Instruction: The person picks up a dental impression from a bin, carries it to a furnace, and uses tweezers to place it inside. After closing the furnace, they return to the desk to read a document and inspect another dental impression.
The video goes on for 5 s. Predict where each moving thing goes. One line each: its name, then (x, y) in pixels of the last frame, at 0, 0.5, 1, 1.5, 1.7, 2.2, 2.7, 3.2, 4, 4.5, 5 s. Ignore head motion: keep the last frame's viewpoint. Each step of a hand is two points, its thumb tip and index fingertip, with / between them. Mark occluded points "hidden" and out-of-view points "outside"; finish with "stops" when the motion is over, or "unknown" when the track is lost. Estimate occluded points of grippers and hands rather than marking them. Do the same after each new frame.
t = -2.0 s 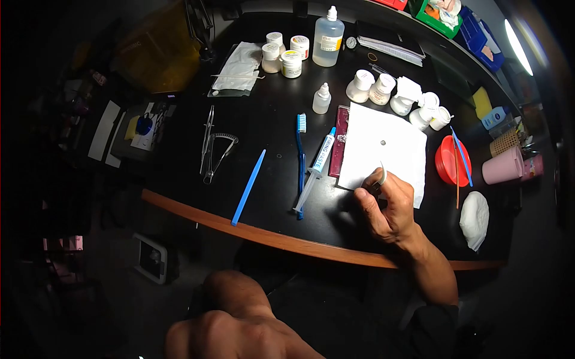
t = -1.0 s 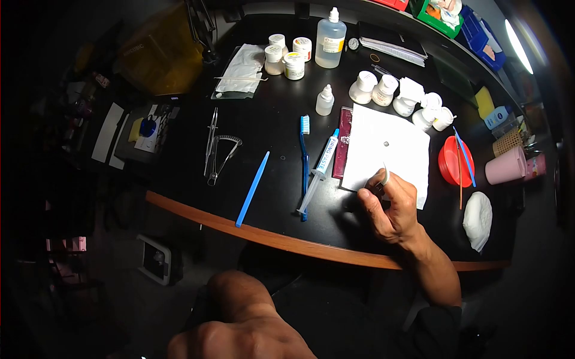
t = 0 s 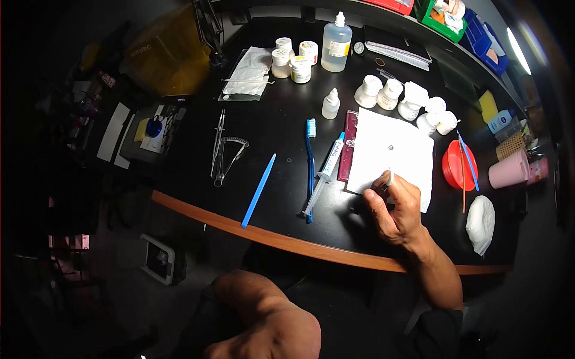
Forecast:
curved metal tweezers: (389, 183) (363, 191) (357, 194) (369, 191) (370, 192) (369, 193) (361, 215) (358, 226) (363, 234) stops
blue plastic bin: (486, 44) (486, 44) (486, 44) (486, 44) (486, 44) (486, 44) hidden hidden (495, 46) (504, 51) (499, 63)
green bin with dental casts and upright form: (442, 20) (442, 20) (442, 20) (442, 20) (442, 20) (442, 20) (442, 20) (442, 20) (442, 20) (442, 20) (447, 5)
left hand: outside outside (316, 207)/(298, 208) (342, 231)/(320, 233) (343, 231)/(318, 235) (344, 232)/(318, 237) (333, 222)/(313, 229) (325, 229)/(314, 222) (316, 231)/(306, 223) (318, 230)/(309, 229) (322, 230)/(313, 227)
right hand: (367, 193)/(374, 195) (354, 205)/(373, 209) (354, 208)/(373, 209) (359, 203)/(376, 206) (360, 205)/(377, 207) (362, 210)/(380, 212) (358, 240)/(372, 230) (372, 245)/(391, 225) (504, 58)/(517, 61) (492, 58)/(516, 65) (461, 27)/(464, 30)

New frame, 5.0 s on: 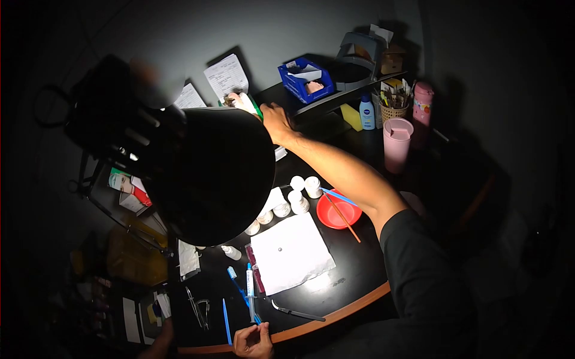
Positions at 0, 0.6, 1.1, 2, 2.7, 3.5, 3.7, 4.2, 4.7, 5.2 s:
green bin with dental casts and upright form: (243, 104) (258, 100) (271, 98) (263, 100) stops
left hand: (265, 325)/(255, 327) (264, 326)/(256, 328) (254, 330)/(249, 328) (271, 338)/(259, 335) (254, 335)/(245, 337) outside outside outside/(210, 356) (167, 317)/(157, 314) (155, 312)/(153, 311)
right hand: (255, 117)/(263, 111) (268, 113)/(273, 113) (283, 98)/(286, 98) (363, 203)/(355, 198) (344, 276)/(342, 274) (323, 283)/(322, 278) (306, 290)/(310, 286) (254, 319)/(263, 315) (266, 309)/(273, 303) (267, 303)/(273, 296)

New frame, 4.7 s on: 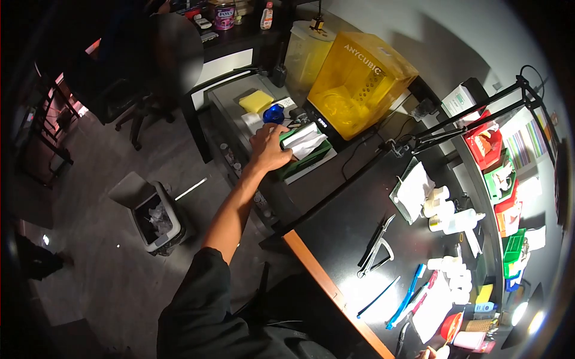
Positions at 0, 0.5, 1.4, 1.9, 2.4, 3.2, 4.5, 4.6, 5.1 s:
red bin with dental casts and upright form: (508, 215) (508, 215) (508, 215) (508, 215) (508, 215) (513, 229) (519, 239) stops
green bin with white dental casts: (500, 180) (500, 180) (500, 180) (500, 180) (500, 180) (500, 180) (508, 201) (510, 204) (518, 211)
green bin with folded paper and impressions: (303, 151) (303, 151) (307, 148) (306, 128) (381, 203) (384, 214) (395, 217) (397, 220) (409, 276)
folded white paper: (304, 140) (302, 128) (312, 146) (304, 118) (373, 186) (376, 205) (384, 212) (385, 216) (401, 276)
left hand: (290, 150)/(285, 129) (291, 128)/(290, 123) (301, 155)/(301, 141) (306, 137)/(294, 113) (371, 213)/(370, 174) (375, 230)/(375, 196) (386, 241)/(385, 205) (387, 245)/(388, 209) (382, 307)/(395, 267)
right hand: (429, 345)/(429, 344) (432, 343)/(433, 341) (433, 346)/(435, 344) (433, 357)/(431, 356) (507, 245)/(513, 248) (514, 245)/(517, 250) (510, 206)/(514, 212) (517, 207)/(518, 214) (414, 313)/(427, 269)

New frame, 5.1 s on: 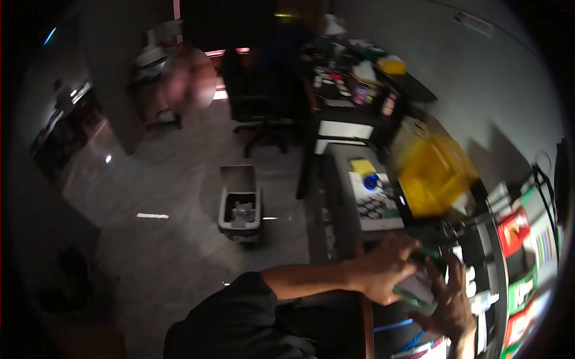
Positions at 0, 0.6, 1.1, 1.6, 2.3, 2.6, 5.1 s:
green bin with folded paper and impressions: (420, 276) (397, 327) (487, 297) (533, 258) (525, 260) (533, 259) hidden
folded white paper: (415, 287) (391, 331) (500, 289) hidden hidden hidden hidden
left hand: (397, 297)/(414, 269) (371, 346)/(411, 309) (394, 276)/(394, 270) stops
right hand: (416, 315)/(431, 260) (386, 352)/(415, 304) (484, 302)/(510, 290) (536, 246)/(545, 258) (526, 243)/(538, 258) (536, 245)/(545, 260) unknown

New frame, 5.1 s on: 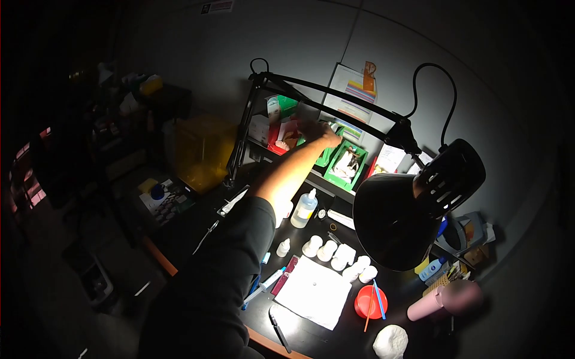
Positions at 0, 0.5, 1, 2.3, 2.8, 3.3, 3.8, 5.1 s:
pink tumbler: (428, 305) (428, 305) (428, 305) (428, 305) (422, 305) (428, 313) (433, 324) (433, 346)

